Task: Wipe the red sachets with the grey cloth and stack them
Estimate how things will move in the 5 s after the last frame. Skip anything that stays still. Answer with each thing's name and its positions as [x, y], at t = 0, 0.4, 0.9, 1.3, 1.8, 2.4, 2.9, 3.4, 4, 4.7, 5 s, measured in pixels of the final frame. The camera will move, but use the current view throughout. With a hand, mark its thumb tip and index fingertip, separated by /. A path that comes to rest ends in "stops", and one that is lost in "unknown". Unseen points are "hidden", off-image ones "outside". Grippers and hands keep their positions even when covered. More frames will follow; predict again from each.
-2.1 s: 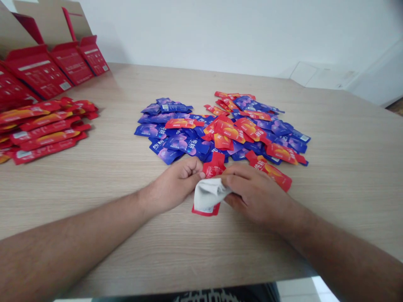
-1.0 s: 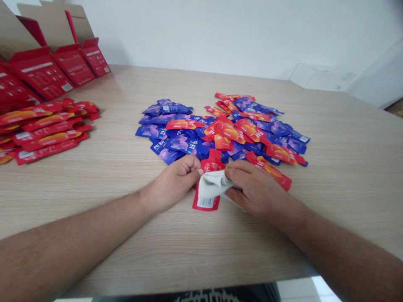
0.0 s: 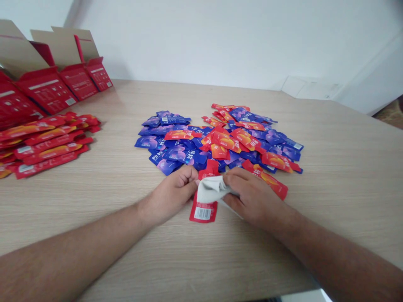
light grey cloth: [212, 189] [210, 187] [208, 178] [216, 168] [209, 179] [206, 189] [208, 190] [205, 202] [204, 207] [209, 182] [209, 182]
red sachet: [205, 204] [204, 202] [204, 195] [206, 193] [204, 195] [205, 186] [205, 184] [205, 181] [204, 183] [205, 200] [205, 201]
right hand: [222, 196]/[219, 193] [219, 192]/[219, 190] [214, 186]/[218, 183] [222, 177]/[227, 175] [219, 189]/[217, 184] [218, 193]/[216, 188] [219, 194]/[218, 191] [218, 198]/[217, 195] [219, 198]/[219, 196] [220, 183]/[221, 180] [220, 183]/[222, 180]

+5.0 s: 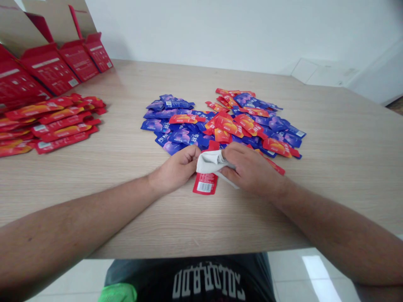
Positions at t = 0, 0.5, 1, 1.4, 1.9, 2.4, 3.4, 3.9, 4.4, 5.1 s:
light grey cloth: [211, 162] [218, 150] [203, 181] [197, 202] [203, 183] [213, 157] [218, 149] [203, 185] [205, 180] [227, 144]
red sachet: [207, 178] [207, 172] [207, 161] [206, 164] [207, 159] [206, 173] [208, 175] [207, 163] [208, 161] [207, 174]
right hand: [221, 163]/[223, 161] [221, 160]/[226, 159] [216, 181]/[215, 177] [211, 191]/[208, 188] [216, 180]/[214, 176] [219, 167]/[220, 164] [221, 160]/[227, 158] [215, 181]/[217, 178] [216, 178]/[219, 177] [226, 153]/[232, 151]

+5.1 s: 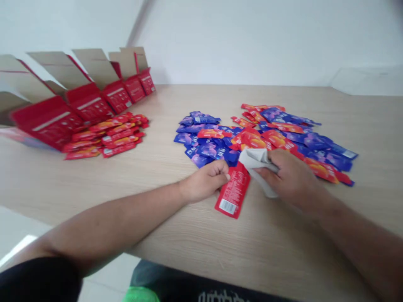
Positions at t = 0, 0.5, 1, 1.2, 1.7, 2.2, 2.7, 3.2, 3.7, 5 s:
light grey cloth: [255, 160] [249, 170] [248, 170] [247, 171] [244, 172] [240, 172] [236, 173] [236, 174] [238, 170] [230, 192]
red sachet: [234, 190] [169, 153] [121, 134] [129, 128] [139, 128] [148, 129] stops
red sachet: [213, 133] [213, 133] [213, 133] [213, 133] [213, 133] [213, 133] [213, 126] [205, 132] [230, 155] [238, 174]
left hand: [232, 178]/[225, 178] [163, 147]/[161, 149] [115, 133]/[116, 134] [127, 130]/[128, 128] [167, 131]/[164, 124] [201, 130]/[207, 128] [209, 131]/[211, 123] [204, 132]/[202, 133] [222, 147]/[217, 150] [239, 172]/[228, 173]
right hand: [254, 169]/[261, 168] [252, 176]/[259, 177] [252, 175]/[257, 175] [251, 176]/[256, 175] [250, 177]/[252, 176] [248, 177]/[245, 173] [246, 179]/[244, 175] [245, 179]/[243, 175] [247, 178]/[248, 175] [245, 188]/[242, 183]

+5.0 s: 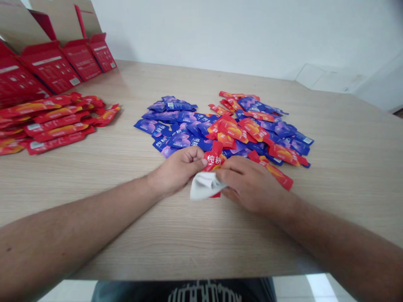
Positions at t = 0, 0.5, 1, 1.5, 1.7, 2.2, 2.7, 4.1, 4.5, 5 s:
light grey cloth: [205, 185] [210, 173] [217, 161] [207, 187] [220, 157] [211, 175] [215, 161] [222, 145] [217, 153] [221, 147]
red sachet: [212, 166] [212, 173] [211, 176] [211, 168] [212, 174] [211, 171] [211, 176] [212, 169] stops
left hand: [214, 163]/[204, 165] [214, 163]/[204, 164] [214, 162]/[204, 164] [214, 162]/[204, 164] [214, 163]/[203, 165] [214, 162]/[204, 164] [214, 162]/[203, 164] [213, 158]/[203, 156] stops
right hand: [222, 180]/[218, 175] [223, 176]/[220, 169] [224, 172]/[223, 166] [221, 179]/[221, 176] [225, 169]/[225, 163] [223, 174]/[223, 171] [224, 170]/[224, 165] [224, 155]/[228, 153] [221, 164]/[226, 162] [224, 159]/[228, 155]

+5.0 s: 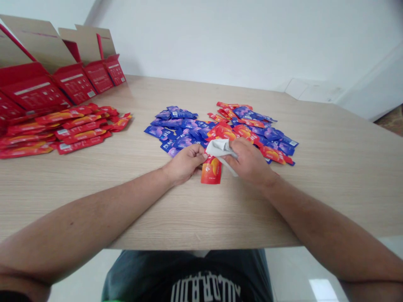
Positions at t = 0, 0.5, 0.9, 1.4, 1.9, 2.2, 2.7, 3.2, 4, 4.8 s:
light grey cloth: [219, 148] [215, 157] [216, 158] [211, 175] [211, 175] [206, 178] [215, 156] [213, 162] [218, 152] [216, 156]
red sachet: [212, 164] [211, 168] [211, 169] [210, 160] [210, 159] [211, 159] [211, 168] [210, 173] [211, 171] [211, 177]
left hand: [213, 158]/[205, 157] [212, 157]/[204, 157] [212, 157]/[204, 157] [210, 155]/[202, 156] [210, 155]/[201, 156] [211, 156]/[202, 156] [212, 158]/[203, 158] [213, 162]/[204, 160] [213, 163]/[205, 162] [215, 170]/[209, 166]
right hand: [221, 158]/[224, 155] [219, 165]/[222, 163] [219, 167]/[222, 165] [219, 175]/[221, 175] [218, 174]/[221, 173] [217, 173]/[217, 170] [219, 166]/[221, 162] [219, 166]/[221, 161] [221, 160]/[225, 159] [221, 162]/[226, 161]

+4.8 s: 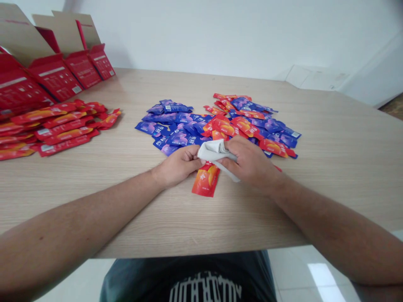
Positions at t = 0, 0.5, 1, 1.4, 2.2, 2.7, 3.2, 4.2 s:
light grey cloth: [213, 151] [211, 153] [206, 163] [205, 167] [213, 151] [211, 156] [218, 145] [206, 163]
red sachet: [207, 174] [206, 170] [204, 162] [204, 155] [206, 168] [207, 173] stops
left hand: [212, 166]/[206, 163] [209, 161]/[200, 158] [208, 154]/[198, 155] [203, 151]/[195, 151] [208, 158]/[199, 158] [211, 165]/[204, 163] [211, 164]/[204, 164] [210, 159]/[199, 159]
right hand: [218, 158]/[224, 157] [216, 161]/[222, 160] [212, 172]/[213, 166] [214, 172]/[214, 169] [217, 161]/[220, 159] [217, 159]/[222, 157] [219, 155]/[224, 155] [214, 169]/[217, 167]

